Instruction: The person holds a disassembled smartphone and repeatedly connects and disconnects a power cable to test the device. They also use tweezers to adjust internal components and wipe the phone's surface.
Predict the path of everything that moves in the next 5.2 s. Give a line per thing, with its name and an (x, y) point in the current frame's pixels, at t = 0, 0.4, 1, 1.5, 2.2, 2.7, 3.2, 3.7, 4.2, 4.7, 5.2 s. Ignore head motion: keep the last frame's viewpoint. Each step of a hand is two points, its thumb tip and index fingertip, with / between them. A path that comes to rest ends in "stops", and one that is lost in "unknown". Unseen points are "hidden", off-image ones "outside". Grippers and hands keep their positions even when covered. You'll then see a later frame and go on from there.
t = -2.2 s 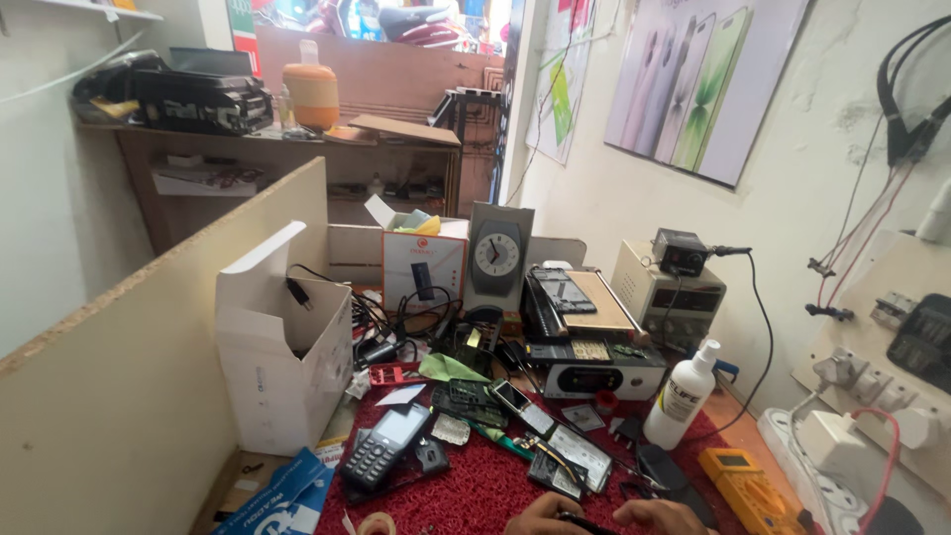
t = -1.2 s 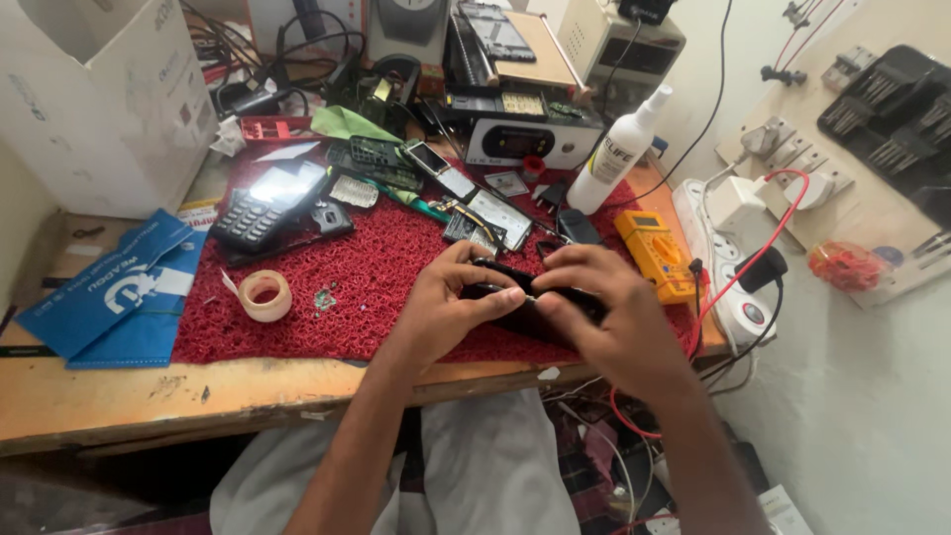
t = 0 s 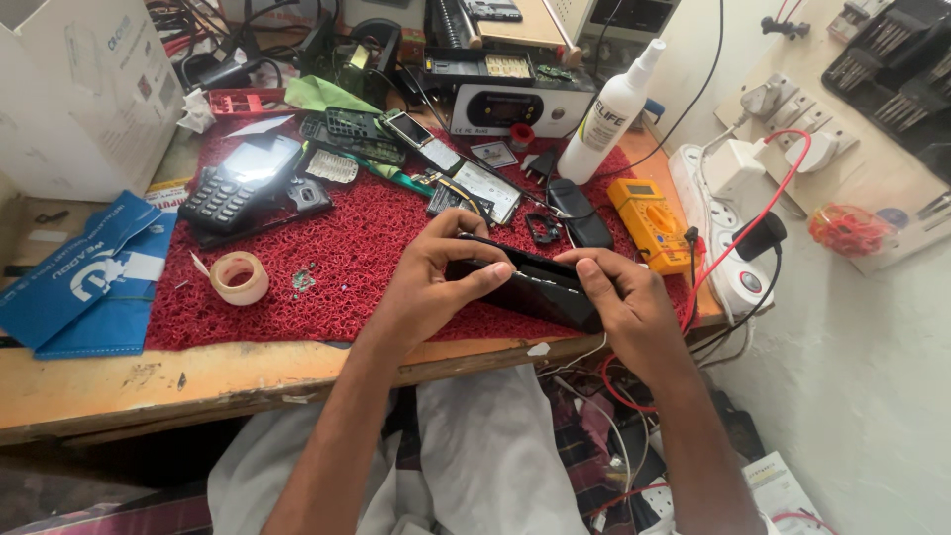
black disassembled smartphone: (532, 285) (532, 288) (532, 289) (539, 276) (549, 273) stops
left hand: (507, 277)/(505, 265) (507, 276)/(507, 264) (508, 275)/(520, 267) (506, 265)/(516, 243) (511, 258)/(523, 242) stops
right hand: (580, 261)/(562, 264) (582, 263)/(563, 267) (582, 264)/(567, 269) (715, 289)/(719, 273) (737, 296)/(750, 277) (736, 298)/(748, 280) (735, 299)/(786, 252) (736, 296)/(785, 252) (738, 296)/(786, 254) stops

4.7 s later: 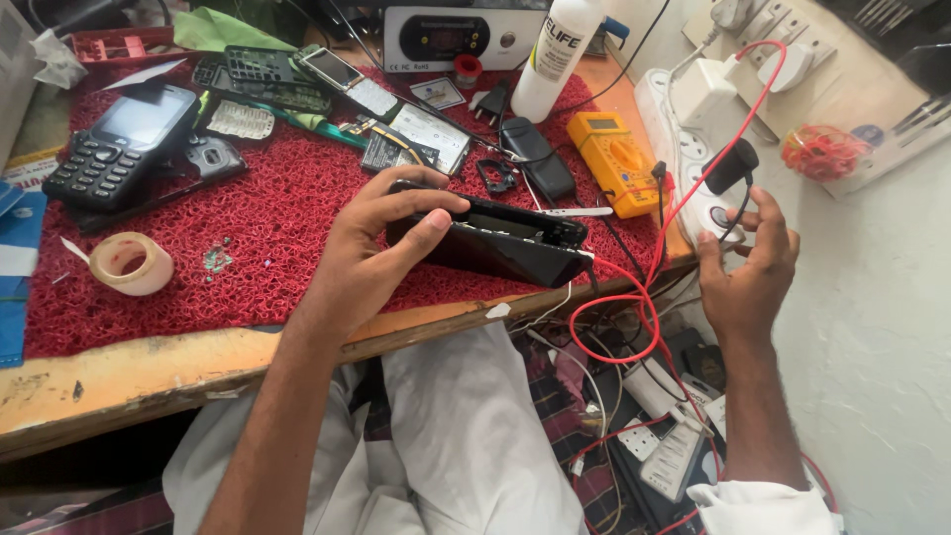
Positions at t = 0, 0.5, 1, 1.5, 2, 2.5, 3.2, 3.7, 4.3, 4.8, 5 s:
left hand: (446, 221)/(462, 208) (446, 223)/(461, 210) (443, 228)/(459, 215) (443, 224)/(458, 213) (444, 224)/(458, 214) (444, 222)/(459, 215) (440, 225)/(448, 220) (438, 224)/(444, 221) stops

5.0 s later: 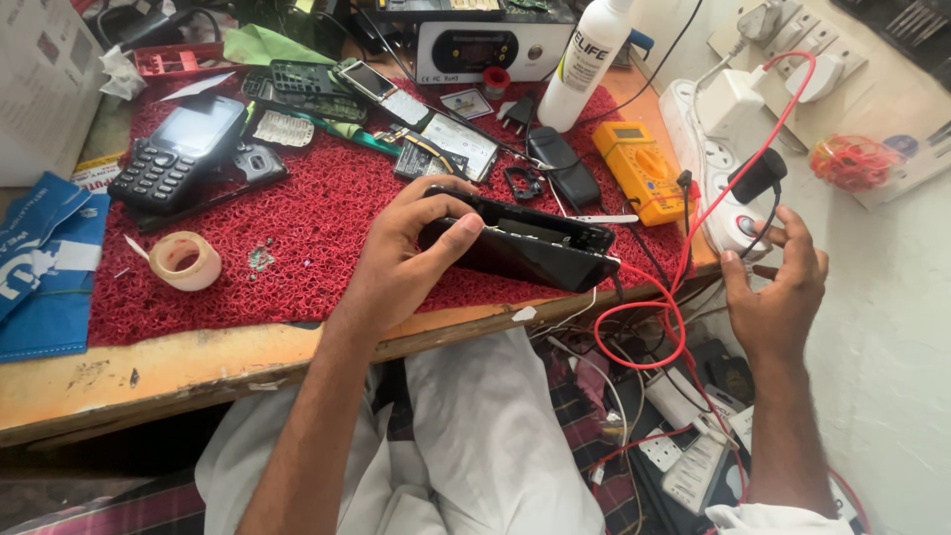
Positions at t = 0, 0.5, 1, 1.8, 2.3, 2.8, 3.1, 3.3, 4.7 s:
black disassembled smartphone: (520, 242) (522, 245) (520, 244) (501, 242) (505, 237) (500, 238) (501, 241) (502, 240) (508, 339)
left hand: (476, 225)/(476, 227) (478, 227)/(476, 232) (480, 225)/(479, 230) (476, 228)/(468, 225) (479, 224)/(470, 226) (477, 229)/(470, 229) (475, 233)/(469, 230) (475, 234)/(469, 232) (449, 218)/(449, 189)
right hand: (728, 258)/(778, 210) (730, 256)/(783, 209) (617, 256)/(623, 220) (536, 245)/(530, 237) (539, 242)/(534, 235) (540, 248)/(535, 239) (537, 251)/(534, 238) (537, 250)/(535, 239) (616, 403)/(603, 390)

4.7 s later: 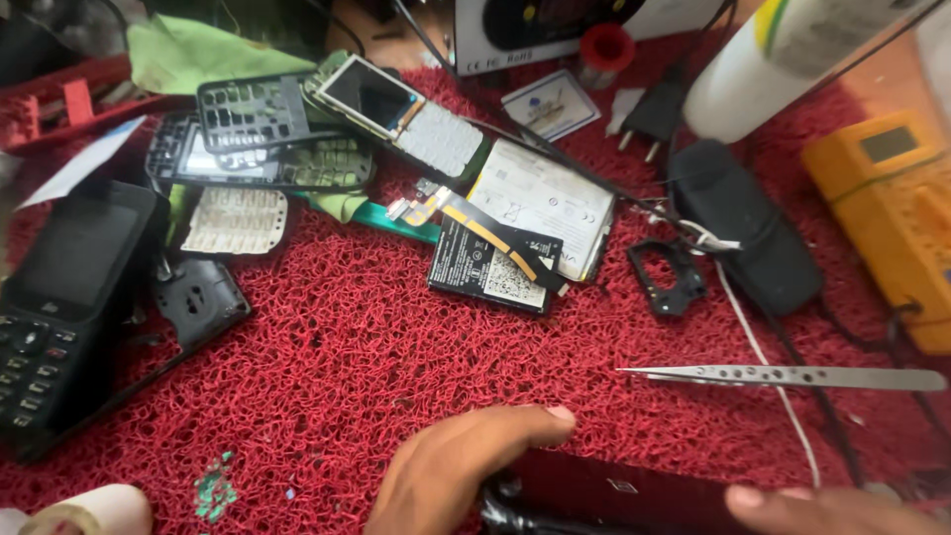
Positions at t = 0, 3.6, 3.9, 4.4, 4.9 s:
black disassembled smartphone: (639, 502) outside outside (625, 359) outside
left hand: (581, 514)/(568, 404) outside outside (605, 499)/(581, 448) outside
right hand: (777, 525)/(752, 493) outside/(607, 509) (687, 505)/(711, 461) (718, 298)/(746, 233) outside/(867, 450)

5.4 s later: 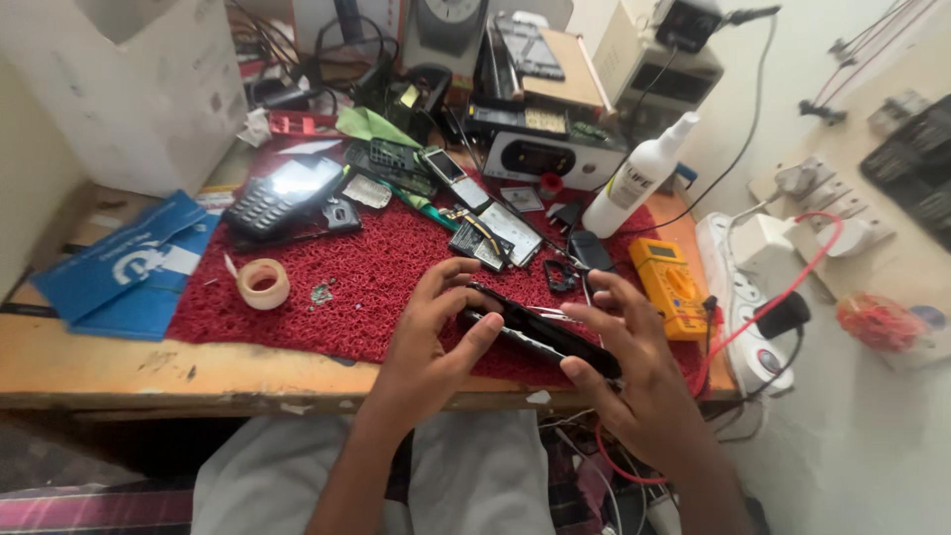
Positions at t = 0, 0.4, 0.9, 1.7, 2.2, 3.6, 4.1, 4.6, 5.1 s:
black disassembled smartphone: (538, 336) (533, 328) (511, 334) (525, 261) (530, 259) (526, 275) (510, 273) (504, 273) (502, 270)
left hand: (495, 327)/(492, 315) (502, 334)/(502, 299) (478, 329)/(483, 299) (505, 256)/(503, 261) (511, 247)/(510, 250) (493, 258)/(493, 259) (473, 255)/(478, 260) (463, 252)/(470, 262) (470, 265)/(476, 270)
right hand: (570, 367)/(567, 321) (542, 362)/(551, 315) (545, 347)/(539, 324) (530, 281)/(516, 262) (532, 275)/(520, 255) (574, 367)/(572, 369) (459, 441)/(469, 454) (448, 434)/(446, 426) (501, 284)/(508, 266)

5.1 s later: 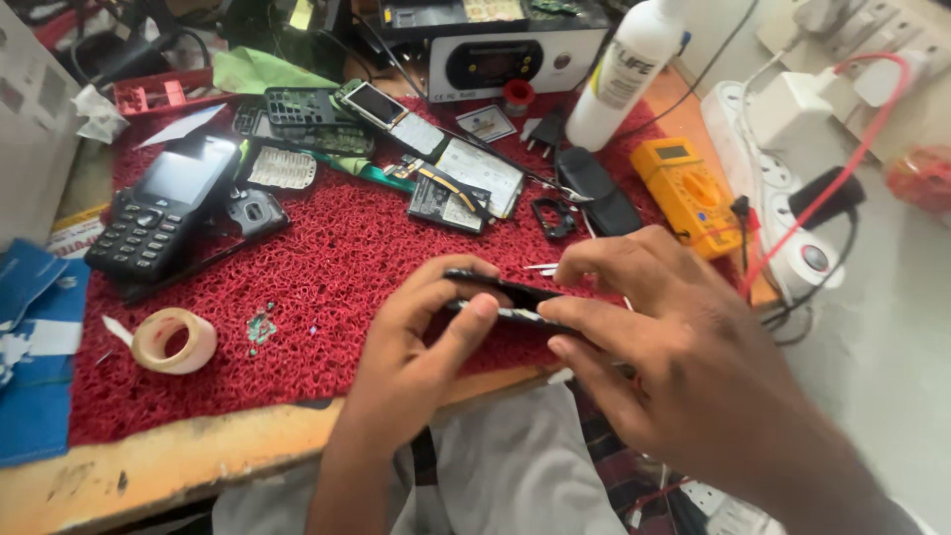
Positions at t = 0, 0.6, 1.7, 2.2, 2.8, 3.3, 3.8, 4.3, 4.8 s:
black disassembled smartphone: (547, 309) (565, 332) (567, 304) (563, 315) (530, 409) (537, 429) (552, 441) (558, 463) (540, 439)
left hand: (490, 304)/(499, 304) (531, 346)/(530, 332) (523, 313)/(530, 304) (530, 332)/(532, 322) (525, 437)/(516, 375) (506, 433)/(509, 381) (511, 431)/(512, 379) (516, 442)/(508, 378) (509, 427)/(506, 387)
right hand: (558, 350)/(562, 312) (581, 365)/(576, 332) (570, 321)/(568, 299) (579, 346)/(581, 320) (576, 414)/(539, 361) (623, 459)/(577, 400) (651, 482)/(597, 423) (671, 505)/(616, 452) (630, 476)/(585, 411)

